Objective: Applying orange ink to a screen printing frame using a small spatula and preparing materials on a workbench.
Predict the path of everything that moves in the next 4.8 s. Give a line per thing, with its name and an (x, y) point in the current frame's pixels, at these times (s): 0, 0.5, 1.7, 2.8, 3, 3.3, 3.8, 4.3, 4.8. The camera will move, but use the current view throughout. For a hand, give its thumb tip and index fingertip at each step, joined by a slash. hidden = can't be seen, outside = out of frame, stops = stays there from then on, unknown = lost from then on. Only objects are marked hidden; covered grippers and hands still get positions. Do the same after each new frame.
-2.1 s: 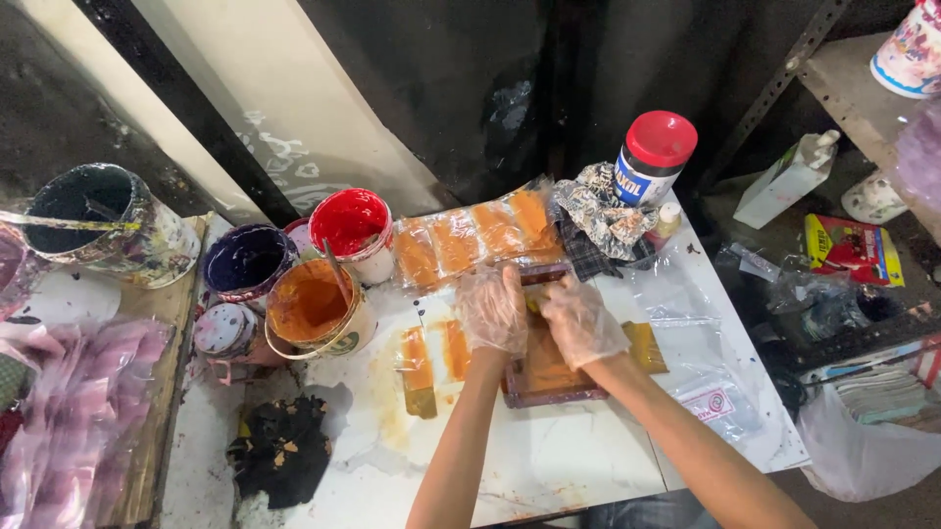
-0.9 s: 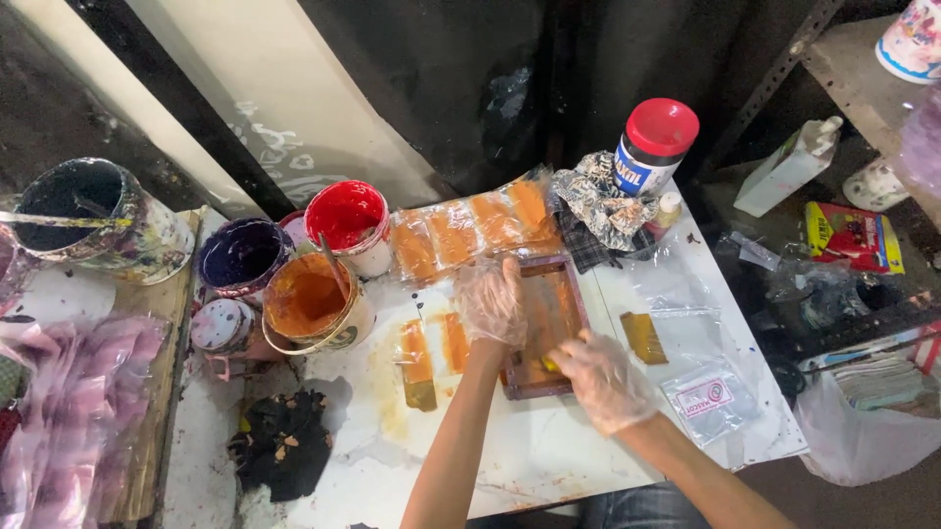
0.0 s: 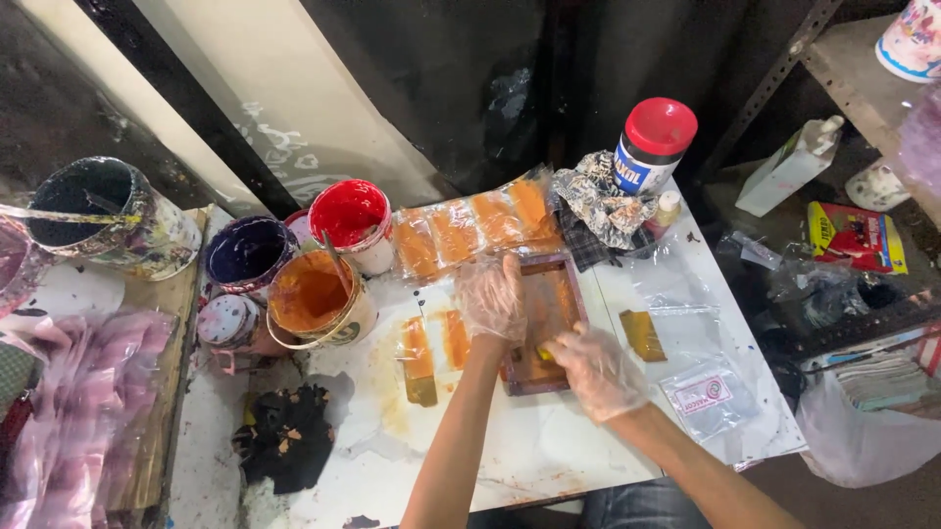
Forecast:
small yellow squeegee: (545, 353) (539, 285) (540, 286) (545, 343) (539, 310) (528, 269) (536, 316) (541, 286) (535, 316)
right hand: (566, 355)/(549, 350) (548, 292)/(548, 294) (542, 291)/(546, 290) (551, 341)/(553, 350) (547, 315)/(545, 309) (534, 271)/(533, 263) (546, 315)/(543, 312) (539, 288)/(540, 284) (544, 320)/(540, 316)

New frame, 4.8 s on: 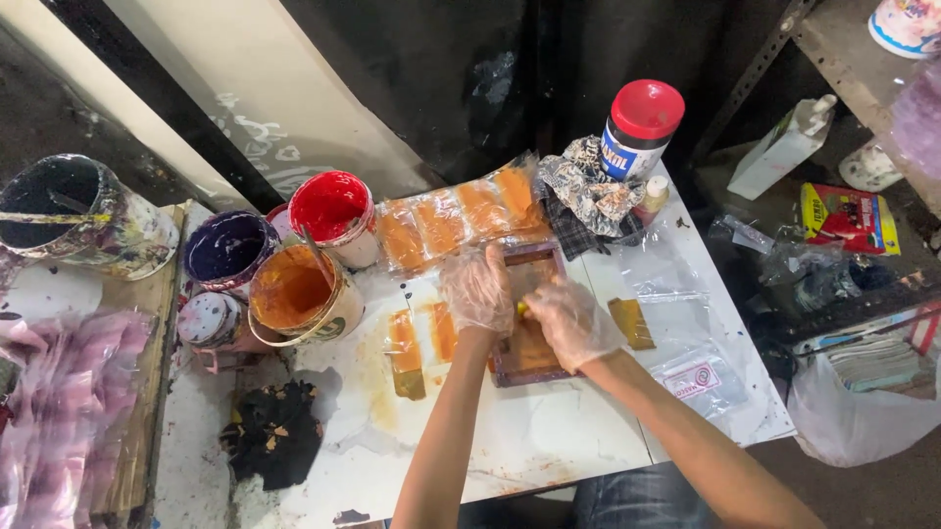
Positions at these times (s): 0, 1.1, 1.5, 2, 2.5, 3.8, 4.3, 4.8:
wooden screen printing frame: (531, 320) (526, 312) (530, 312) (535, 317) (534, 311) (531, 299) (547, 265) (511, 390)
small yellow squeegee: (522, 307) (519, 314) (528, 356) (534, 266) (524, 257) (449, 436) stops
clear plastic sheet with orange printed stripes: (425, 334) (425, 334) (425, 334) (425, 334) (425, 334) (449, 328) (466, 327) (452, 315)
left hand: (493, 245)/(488, 265) (494, 251)/(494, 264) (493, 251)/(496, 270) (493, 251)/(492, 265) (489, 247)/(489, 243) (454, 306)/(452, 273) (454, 305)/(456, 288) (423, 272)/(427, 266)
right hand: (530, 311)/(526, 307) (537, 327)/(529, 329) (545, 358)/(535, 352) (542, 265)/(536, 262) (533, 248)/(535, 241) (554, 273)/(556, 279) (571, 232)/(577, 221) (493, 342)/(485, 344)

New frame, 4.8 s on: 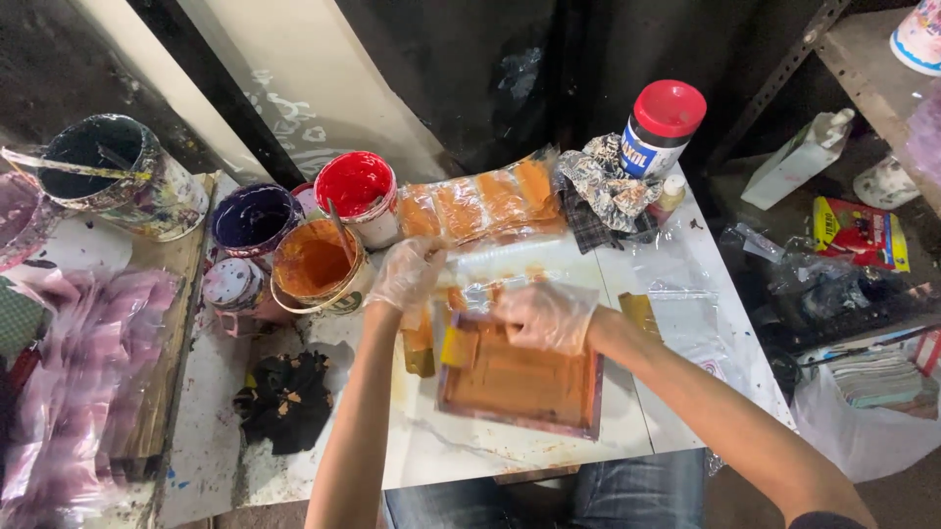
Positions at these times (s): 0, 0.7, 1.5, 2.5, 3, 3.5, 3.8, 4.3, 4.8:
wooden screen printing frame: (522, 376) (528, 416) stops
clear plastic sheet with orange printed stripes: (473, 294) (480, 310) (497, 217) (488, 185) stops
black-and-white patterned rag: (609, 181) (609, 181) (609, 181) (609, 181) (609, 181) (644, 155) (647, 157) (634, 158) (663, 120)
dark plaid cloth: (591, 223) (591, 223) (591, 223) (591, 223) (591, 223) (591, 223) (591, 223) (591, 223) (599, 206)
left hand: (446, 253)/(450, 249) (413, 290)/(421, 285) (418, 216)/(426, 214) (412, 184)/(413, 177) (484, 161)/(507, 153) (585, 196)/(606, 183) (586, 199)/(606, 167) (594, 188)/(586, 153) (602, 240)/(606, 234)
right hand: (509, 325)/(501, 327) (521, 315)/(512, 311) (585, 191)/(580, 192) (554, 137)/(557, 139) (640, 115)/(624, 121) (681, 156)/(655, 170) (629, 180)/(649, 150) (627, 167)/(629, 154) (678, 122)/(664, 89)

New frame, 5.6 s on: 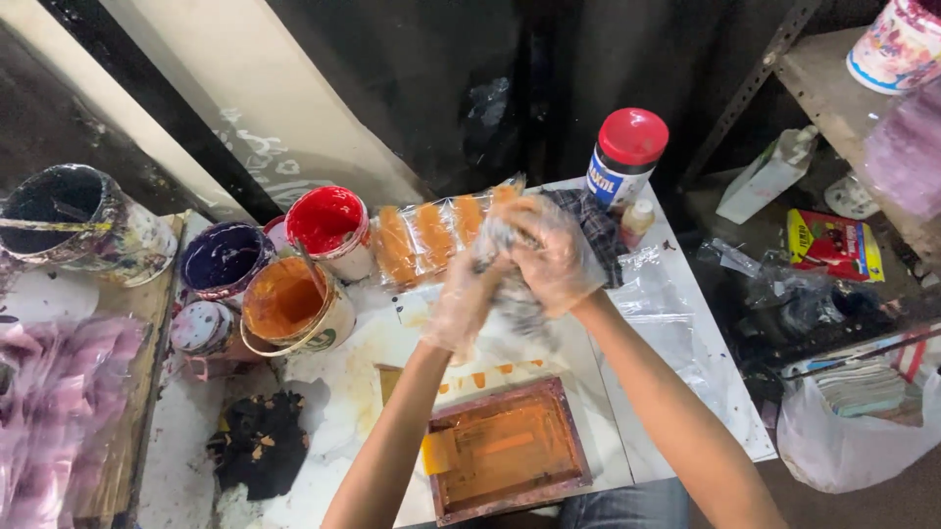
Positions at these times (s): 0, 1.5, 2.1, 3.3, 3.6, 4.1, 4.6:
black-and-white patterned rag: (510, 264) (438, 297) (477, 295) (435, 376) (540, 346) (408, 382) (500, 355)
left hand: (511, 249)/(490, 199) (459, 310)/(457, 300) (488, 305)/(490, 296) (459, 386)/(465, 370) (552, 362)/(551, 346) (418, 393)/(424, 387) (511, 378)/(515, 362)
right hand: (491, 235)/(494, 213) (559, 257)/(547, 291) (558, 252)/(543, 268) (565, 247)/(551, 278) (572, 243)/(552, 285) (572, 241)/(562, 280) (573, 238)/(563, 279)

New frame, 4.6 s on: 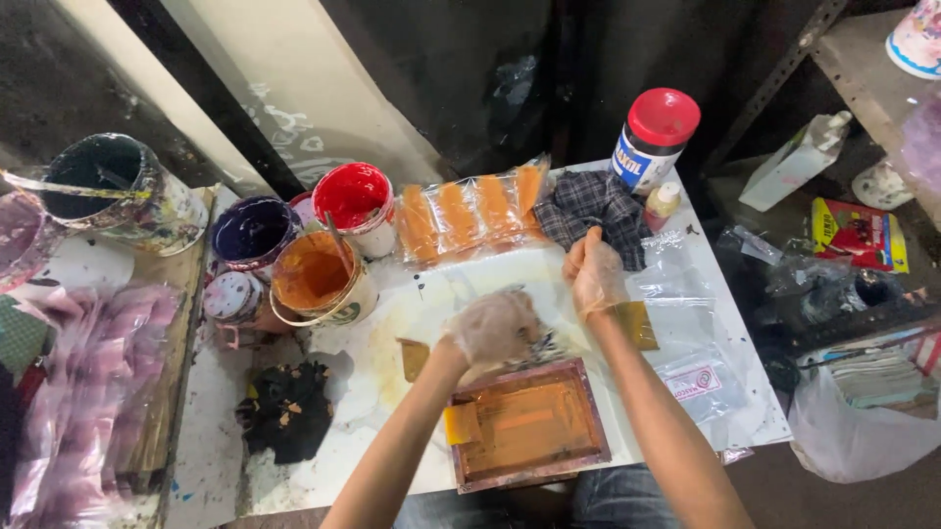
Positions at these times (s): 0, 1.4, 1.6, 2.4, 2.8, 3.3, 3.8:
black-and-white patterned rag: (531, 332) (550, 258) (520, 273) (485, 270) (542, 251) (449, 275) (560, 299)
left hand: (531, 361)/(535, 345) (557, 267)/(542, 267) (524, 256)/(520, 275) (515, 266)/(498, 283) (570, 246)/(545, 262) (463, 293)/(451, 279) (588, 326)/(554, 276)
right hand: (596, 224)/(585, 264) (594, 233)/(588, 267) (582, 241)/(581, 277) (604, 226)/(586, 270) (619, 224)/(600, 265) (613, 224)/(599, 265) (609, 226)/(591, 267)

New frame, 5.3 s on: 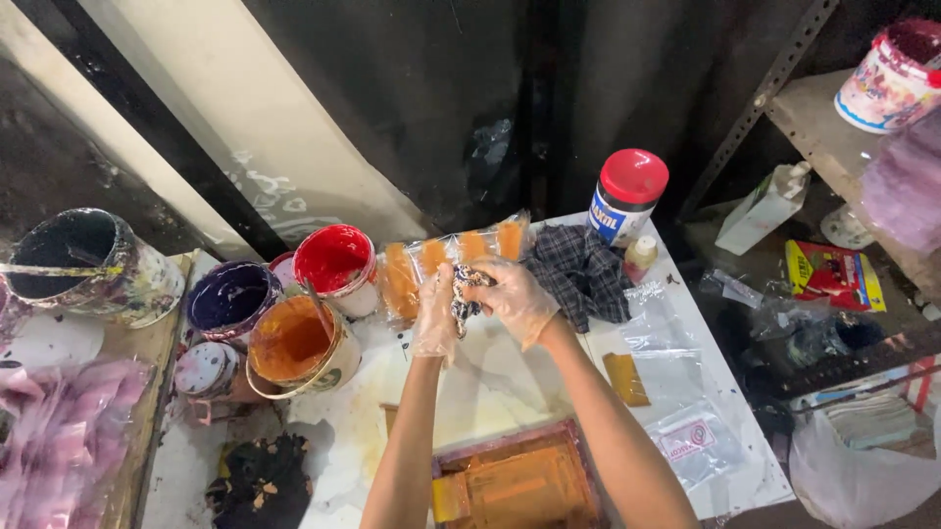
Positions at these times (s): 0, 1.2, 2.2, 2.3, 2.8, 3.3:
black-and-white patterned rag: (469, 291) (447, 264) (444, 289) (449, 293) (450, 297) (452, 265)
left hand: (441, 260)/(457, 273) (445, 251)/(434, 242) (419, 252)/(447, 253) (436, 250)/(468, 258) (450, 254)/(459, 254) (456, 263)/(437, 225)
right hand: (461, 293)/(463, 278) (434, 270)/(449, 239) (437, 286)/(434, 276) (448, 274)/(447, 282) (440, 275)/(434, 289) (434, 280)/(444, 239)

